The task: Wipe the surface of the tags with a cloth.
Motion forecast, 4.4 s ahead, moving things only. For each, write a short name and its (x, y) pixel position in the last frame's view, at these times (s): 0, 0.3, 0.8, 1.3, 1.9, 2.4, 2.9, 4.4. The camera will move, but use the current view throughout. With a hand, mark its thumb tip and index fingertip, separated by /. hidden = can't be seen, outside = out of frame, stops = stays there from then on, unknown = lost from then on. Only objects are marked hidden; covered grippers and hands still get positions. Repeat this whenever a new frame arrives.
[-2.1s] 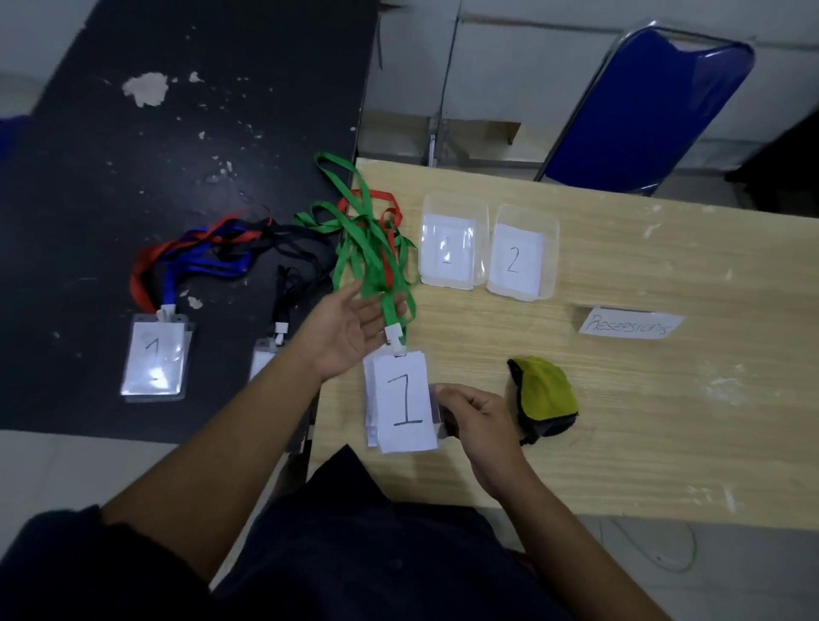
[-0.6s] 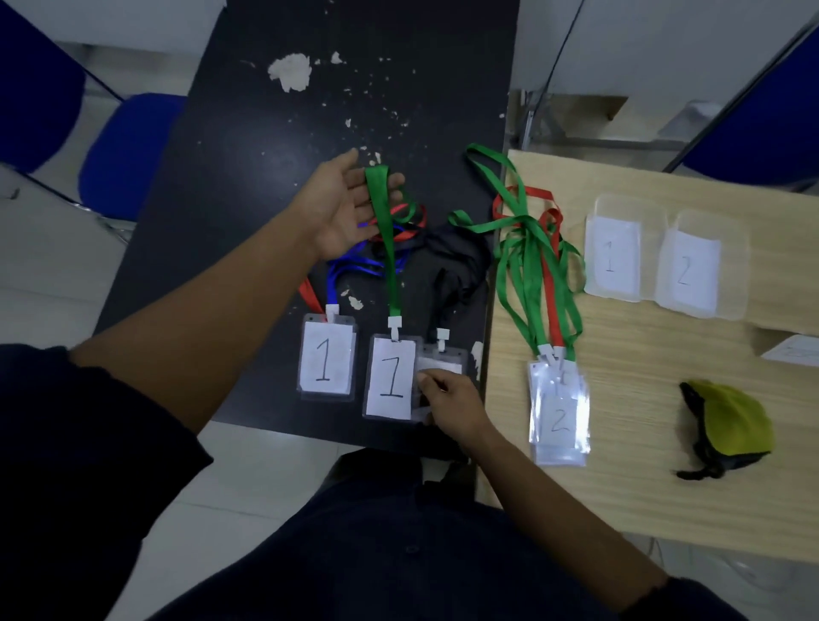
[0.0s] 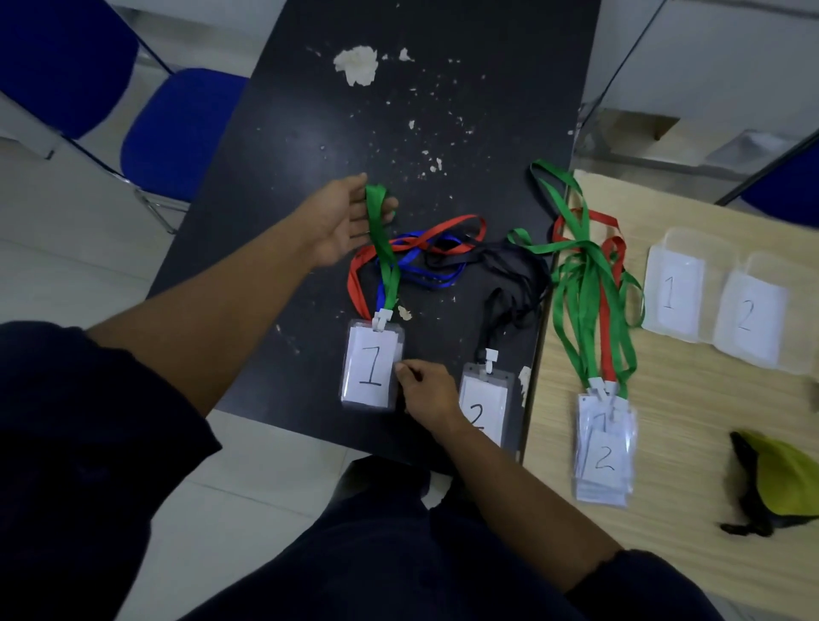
tag marked 2 with green lanyard: (605, 456) (605, 456) (605, 456) (606, 455) (614, 461) (643, 459) (662, 471) (654, 472)
yellow and black cloth: (776, 480) (776, 480) (776, 480) (776, 480) (776, 480) (776, 480) (755, 466) (686, 448)
left hand: (371, 181)/(394, 198) (377, 209)/(388, 214) (396, 292)/(396, 283) (554, 416)/(556, 417) (592, 441)/(593, 436) (612, 408)/(643, 429) (658, 413)/(699, 444) (647, 420)/(691, 439)
right hand: (400, 365)/(390, 373) (398, 367)/(396, 372) (495, 398)/(487, 401) (635, 449)/(632, 443) (643, 447)/(637, 441) (714, 458)/(696, 449) (768, 469)/(786, 438) (704, 468)/(688, 442)

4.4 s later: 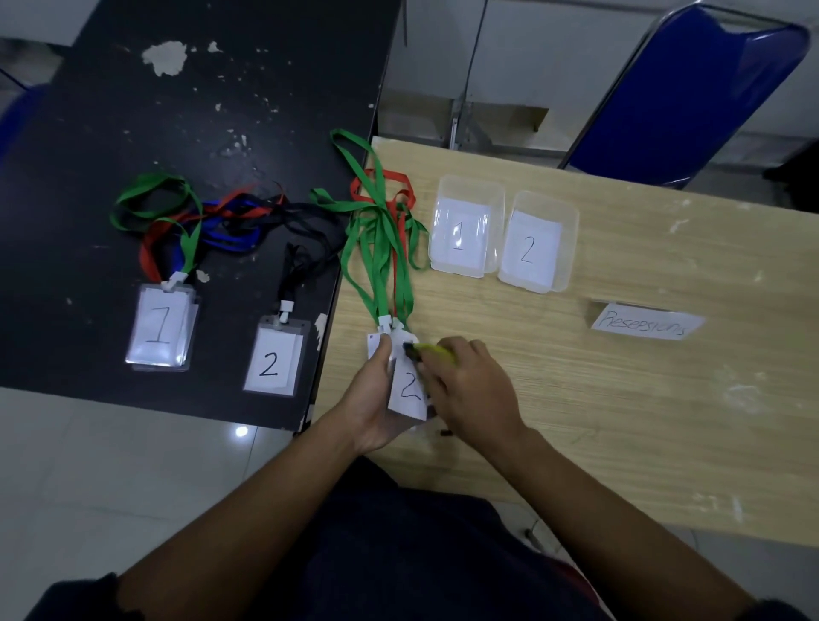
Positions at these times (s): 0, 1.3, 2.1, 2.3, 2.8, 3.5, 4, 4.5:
tag marked 2 with green lanyard: (408, 384) (409, 366) (411, 379) (422, 380) (425, 360) (409, 370) (411, 370) (405, 349)
yellow and black cloth: (435, 359) (444, 350) (429, 343) (428, 334) (448, 330) (473, 398) (454, 385) (408, 362)
left hand: (388, 334)/(435, 348) (388, 316)/(434, 330) (405, 332)/(442, 331) (409, 330)/(449, 332) (401, 310)/(442, 323) (409, 329)/(423, 333) (398, 315)/(433, 329) (345, 303)/(428, 320)
right hand: (427, 366)/(422, 348) (438, 356)/(439, 344) (416, 352)/(411, 333) (416, 322)/(412, 312) (448, 309)/(445, 311) (445, 367)/(436, 365) (440, 375)/(437, 352) (398, 372)/(395, 356)

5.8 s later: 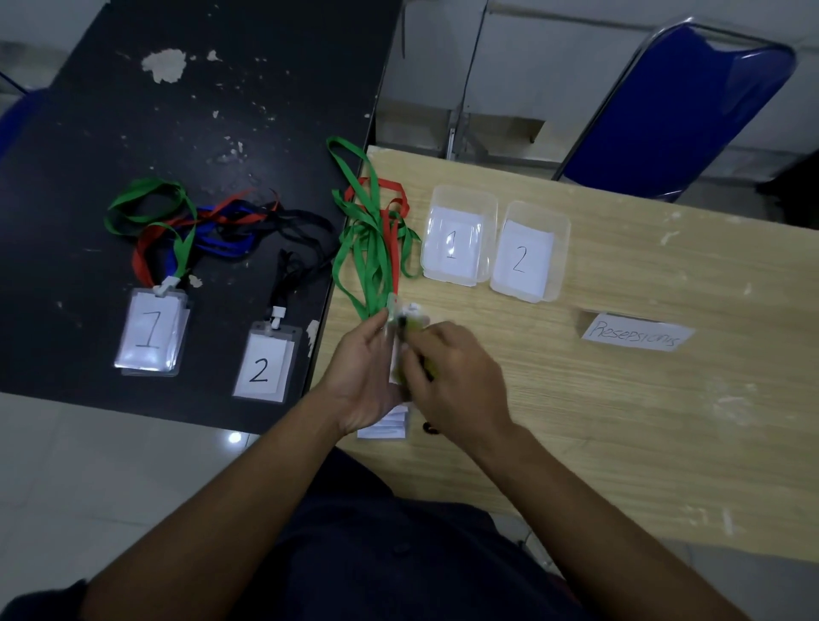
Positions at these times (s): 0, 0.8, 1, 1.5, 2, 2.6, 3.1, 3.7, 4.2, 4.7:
tag marked 2 with green lanyard: (398, 352) (409, 358) (412, 341) (408, 348) (413, 374) (394, 361) (396, 350) (312, 374) (243, 364) (254, 361)
yellow and black cloth: (415, 357) (426, 361) (395, 379) (413, 404) (443, 354) (505, 389) (520, 407) stops
left hand: (386, 312)/(432, 316) (392, 318)/(436, 328) (386, 311)/(434, 332) (379, 306)/(427, 320) (395, 326)/(432, 337) (383, 338)/(415, 350) (392, 341)/(390, 331) (250, 136)/(281, 172) (181, 50)/(210, 73) (259, 200)/(272, 210)
right hand: (407, 346)/(402, 331) (422, 349)/(421, 337) (386, 377)/(380, 361) (402, 398)/(394, 381) (441, 332)/(440, 329) (491, 390)/(498, 365) (430, 355)/(433, 333) (359, 382)/(346, 379) (305, 379)/(294, 378) (292, 368)/(294, 368)

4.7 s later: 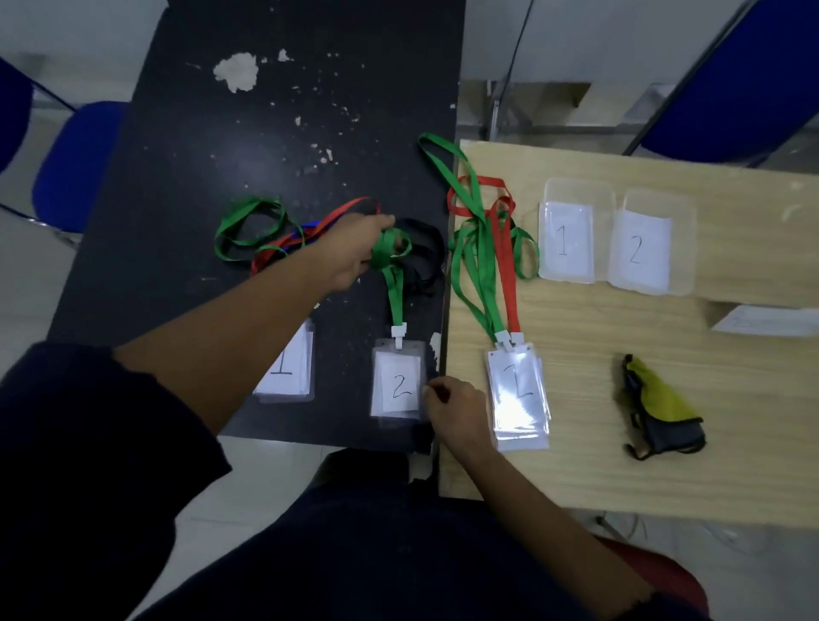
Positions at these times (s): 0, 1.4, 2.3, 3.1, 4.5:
tag marked 1 with green lanyard: (517, 387) (529, 390) (570, 392) (572, 373) (574, 384)
yellow and black cloth: (662, 410) (662, 410) (641, 395) (603, 415) (622, 399)
left hand: (394, 219)/(400, 227) (493, 384)/(477, 371) (554, 350)/(592, 363) (549, 351)/(596, 367) (557, 339)/(594, 352)
right hand: (429, 385)/(426, 384) (554, 393)/(558, 402) (636, 407)/(649, 370) (579, 435)/(581, 376) (616, 402)/(607, 367)

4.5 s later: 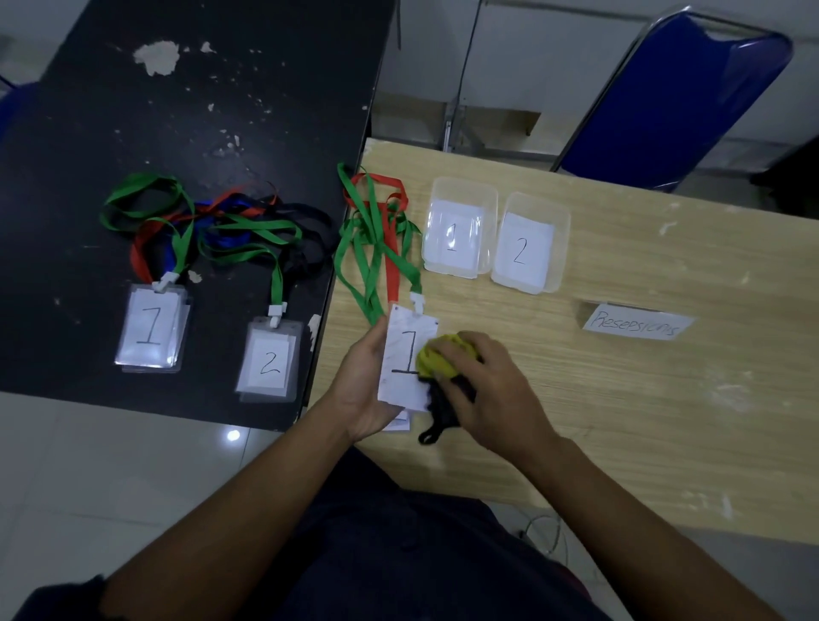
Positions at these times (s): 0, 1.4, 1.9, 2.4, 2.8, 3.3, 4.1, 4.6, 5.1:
tag marked 1 with green lanyard: (407, 357) (399, 337) (409, 335) (396, 351) (399, 363) (401, 353) (407, 350) (407, 345) (409, 341)
yellow and black cloth: (444, 371) (409, 401) (412, 387) (406, 363) (429, 349) (425, 354) (434, 369) (426, 389) (439, 371)
left hand: (392, 312)/(435, 330) (373, 302)/(423, 310) (394, 302)/(442, 319) (395, 313)/(435, 325) (394, 317)/(436, 324) (393, 307)/(443, 317) (394, 300)/(443, 322) (381, 300)/(434, 323) (380, 301)/(436, 316)
right hand: (439, 374)/(433, 340) (395, 400)/(385, 371) (401, 381)/(388, 354) (398, 361)/(390, 329) (423, 339)/(421, 312) (405, 349)/(413, 327) (420, 368)/(422, 342) (410, 386)/(410, 360) (425, 362)/(430, 343)

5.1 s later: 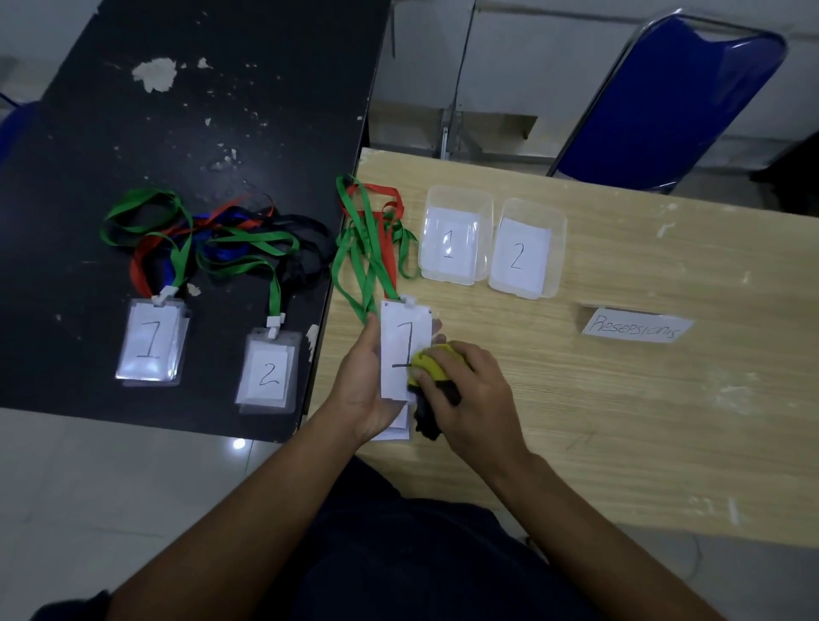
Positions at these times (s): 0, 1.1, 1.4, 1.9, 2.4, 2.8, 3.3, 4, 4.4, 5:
tag marked 1 with green lanyard: (406, 351) (413, 366) (413, 357) (408, 369) (406, 370) (413, 355) (412, 388) (416, 389) (399, 379) (327, 381)
yellow and black cloth: (435, 380) (489, 366) (430, 406) (420, 388) (444, 382) (430, 410) (526, 399) (555, 412) stops
left hand: (375, 311)/(432, 324) (416, 334)/(425, 336) (404, 318)/(451, 339) (379, 319)/(444, 343) (355, 309)/(440, 325) (357, 302)/(444, 319) (359, 318)/(434, 340) (381, 320)/(440, 351) (373, 315)/(400, 346) (269, 212)/(288, 230)
right hand: (421, 372)/(426, 352) (489, 335)/(483, 325) (412, 388)/(419, 365) (410, 372)/(411, 357) (436, 371)/(440, 355) (422, 394)/(422, 378) (524, 383)/(532, 370) (440, 399)/(443, 391) (424, 383)/(416, 383) (372, 384)/(360, 397)

